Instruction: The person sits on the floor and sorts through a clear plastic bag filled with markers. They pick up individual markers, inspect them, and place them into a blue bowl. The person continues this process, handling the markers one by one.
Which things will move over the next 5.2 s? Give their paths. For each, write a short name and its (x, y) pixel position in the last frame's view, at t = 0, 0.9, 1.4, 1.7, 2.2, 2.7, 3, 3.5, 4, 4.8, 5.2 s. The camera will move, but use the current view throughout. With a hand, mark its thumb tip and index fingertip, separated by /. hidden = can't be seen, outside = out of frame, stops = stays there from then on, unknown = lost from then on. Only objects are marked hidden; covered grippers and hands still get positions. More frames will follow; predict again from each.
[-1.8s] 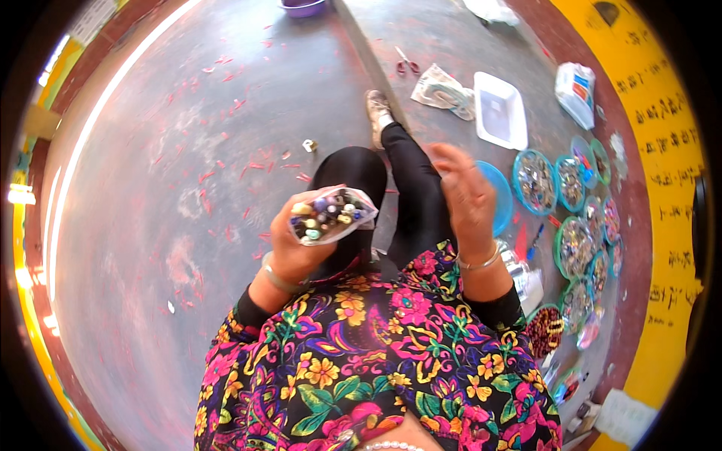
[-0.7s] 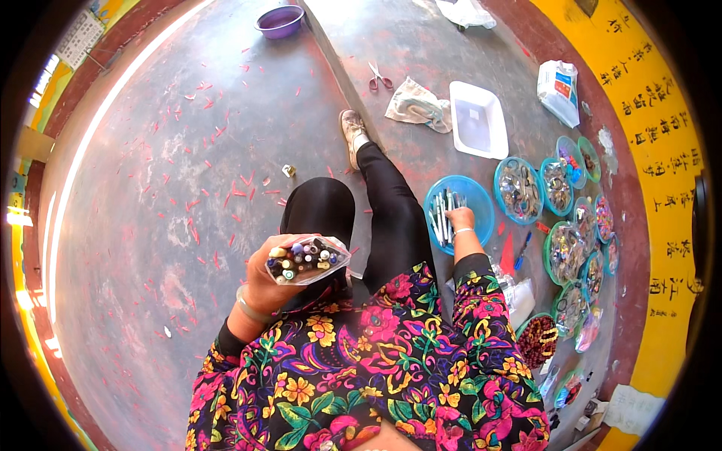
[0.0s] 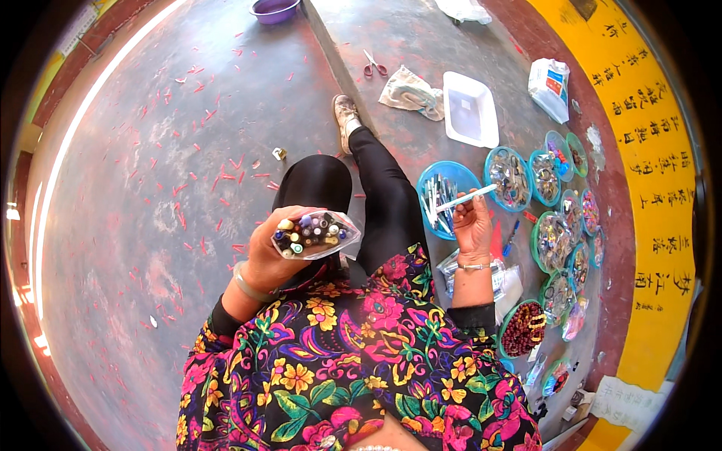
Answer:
clear plastic bag of pens: (315, 235) (316, 229) (313, 222) (315, 220) (315, 217) (323, 219) (304, 221) (309, 229) stops
pale green and white pen: (465, 198) (338, 241) (309, 237) (314, 235) (313, 232) (316, 233) hidden hidden hidden hidden hidden
white pen with clear cap: hidden hidden hidden hidden hidden hidden hidden hidden hidden (458, 186) (381, 217)
left hand: (324, 251)/(313, 212) (327, 251)/(315, 202) (326, 245)/(312, 198) (331, 248)/(315, 198) (334, 245)/(318, 195) (334, 240)/(319, 193) (315, 239)/(300, 197) (319, 243)/(303, 204) (316, 240)/(302, 201) (323, 246)/(311, 207) (323, 245)/(311, 204)
right hand: (475, 198)/(474, 191) (349, 245)/(366, 227) (333, 237)/(324, 227) (330, 233)/(324, 223) (327, 237)/(321, 228) (325, 242)/(316, 230) (375, 209)/(368, 182) (443, 207)/(445, 204) (432, 203)/(432, 204) (454, 192)/(509, 145) (388, 224)/(460, 164)

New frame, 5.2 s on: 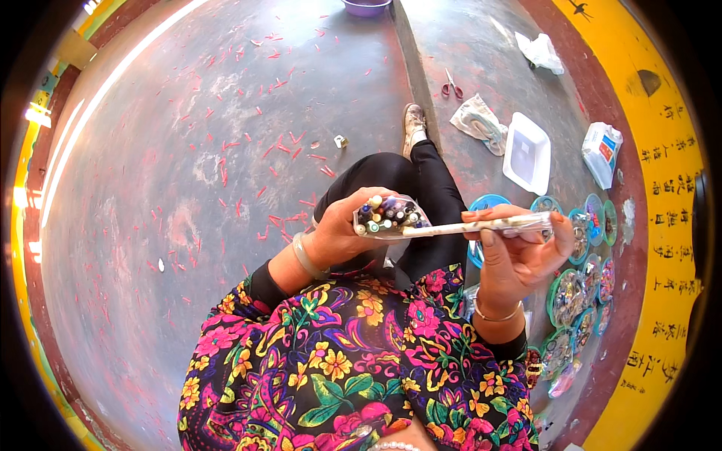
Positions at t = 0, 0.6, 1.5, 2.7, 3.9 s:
white pen with clear cap: (478, 227) (429, 214) (397, 217) hidden hidden
left hand: (395, 238)/(397, 197) (394, 249)/(399, 195) (391, 237)/(390, 189) (382, 232)/(383, 191) (390, 236)/(390, 191)
right hand: (479, 234)/(554, 202) (427, 226)/(453, 194) (401, 226)/(397, 213) (473, 233)/(476, 233) (514, 222)/(549, 198)

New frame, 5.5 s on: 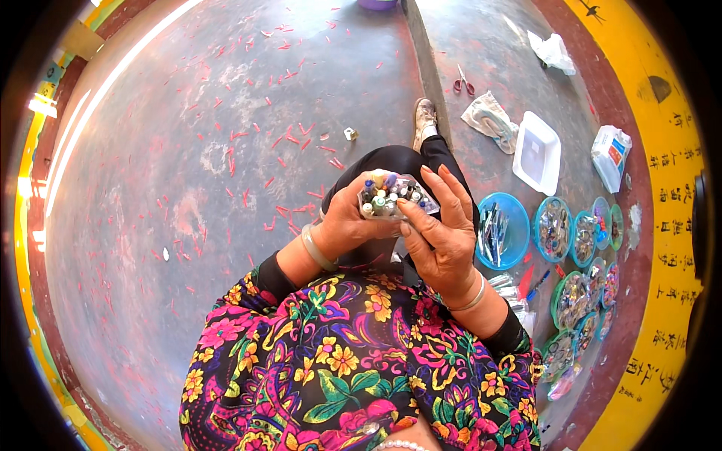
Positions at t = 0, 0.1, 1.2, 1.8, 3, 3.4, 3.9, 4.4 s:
clear plastic bag of pens: (395, 196) (395, 197) (390, 208) (388, 209) (399, 217) (399, 215) (397, 213) (395, 207)
white pen with clear barrel: hidden hidden hidden (493, 232) (473, 238) (444, 227) (420, 224) (398, 220)
left hand: (400, 226)/(397, 180) (399, 226)/(396, 178) (397, 234)/(398, 185) (394, 234)/(396, 186) (403, 248)/(408, 197) (403, 247)/(407, 195) (404, 245)/(407, 192) (404, 238)/(401, 186)
right hand: (410, 220)/(406, 202) (407, 224)/(404, 203) (479, 236)/(478, 233) (493, 234)/(493, 233) (512, 244)/(544, 213) (469, 230)/(479, 214) (425, 227)/(436, 217) (411, 237)/(407, 222)

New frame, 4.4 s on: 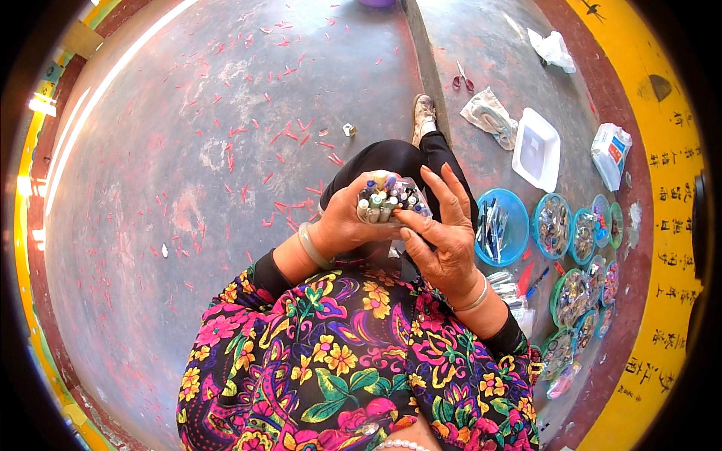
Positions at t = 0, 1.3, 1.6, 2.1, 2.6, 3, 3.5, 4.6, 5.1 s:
solid white pen: hidden hidden hidden (509, 226) (502, 229) (500, 226) (495, 223) (454, 220) (427, 214)
right hand: (408, 230)/(403, 215) (496, 238)/(498, 237) (488, 239)/(490, 239) (508, 225)/(535, 208) (492, 227)/(490, 202) (496, 226)/(487, 211) (495, 229)/(527, 195) (452, 228)/(499, 197) (427, 221)/(442, 197)

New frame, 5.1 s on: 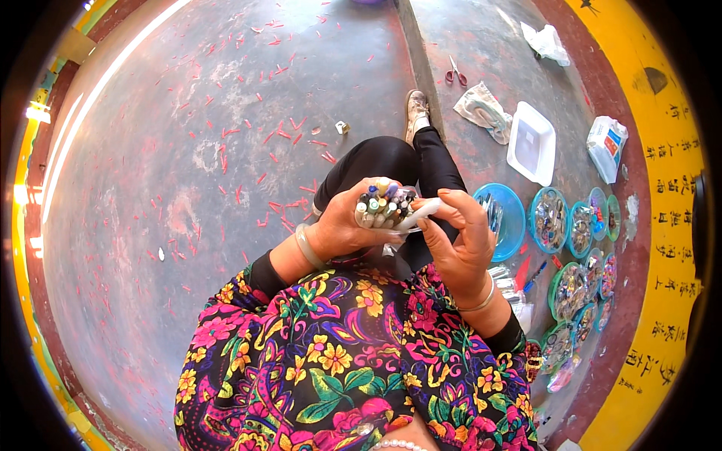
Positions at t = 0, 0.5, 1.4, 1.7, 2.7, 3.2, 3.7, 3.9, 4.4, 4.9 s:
clear plastic bag of pens: (386, 207) (386, 201) (374, 206) (368, 196) (369, 196) (371, 198) (377, 197) stops
solid white pen: (420, 213) (395, 213) hidden hidden hidden hidden hidden hidden hidden hidden
mint green pen: hidden hidden hidden hidden (508, 238) (541, 206) (462, 217) (455, 214) (429, 207) (400, 204)
left hand: (394, 239)/(398, 187) (396, 235)/(395, 180) (390, 232)/(384, 179) (377, 223)/(372, 163) (373, 234)/(370, 158) (380, 226)/(379, 167) (390, 221)/(385, 168) (386, 222)/(385, 167) (387, 230)/(386, 168) (391, 229)/(387, 168)
right hand: (421, 220)/(435, 195) (409, 233)/(403, 212) (517, 192)/(524, 172) (500, 222)/(501, 217) (516, 254)/(518, 254) (518, 212)/(577, 171) (433, 222)/(441, 205) (424, 220)/(432, 204) (404, 220)/(406, 203) (411, 215)/(419, 186)

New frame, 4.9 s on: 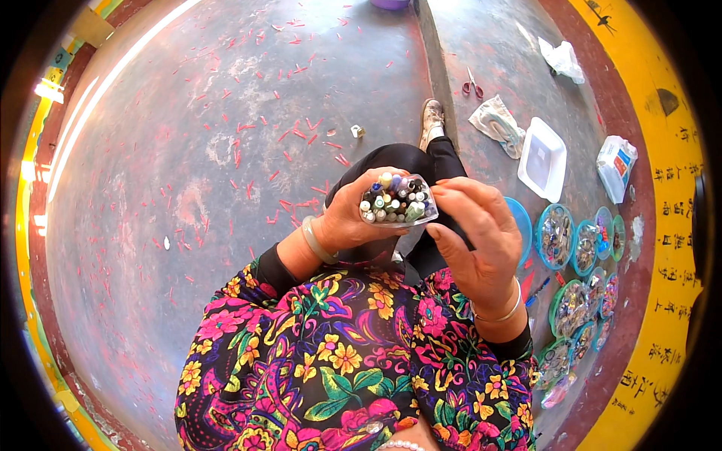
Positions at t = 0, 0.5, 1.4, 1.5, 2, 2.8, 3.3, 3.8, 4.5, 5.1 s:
clear plastic bag of pens: (398, 201) (396, 201) (384, 196) (384, 197) (390, 202) (395, 202) (398, 204) stops
blue pen: hidden hidden hidden hidden hidden (514, 243) (510, 230) (474, 210) (432, 205) (412, 210)
left hand: (404, 234)/(405, 174) (402, 231)/(405, 175) (387, 223)/(385, 165) (387, 223)/(385, 166) (392, 226)/(393, 174) (399, 230)/(403, 176) (399, 236)/(405, 179) (403, 235)/(409, 180) stops
right hand: (428, 221)/(439, 195) (424, 223)/(421, 213) (484, 208)/(486, 193) (508, 216)/(511, 205) (495, 252)/(496, 249) (519, 238)/(517, 231) (526, 228)/(565, 192) (476, 219)/(541, 179) (447, 207)/(451, 185) (428, 211)/(427, 197)

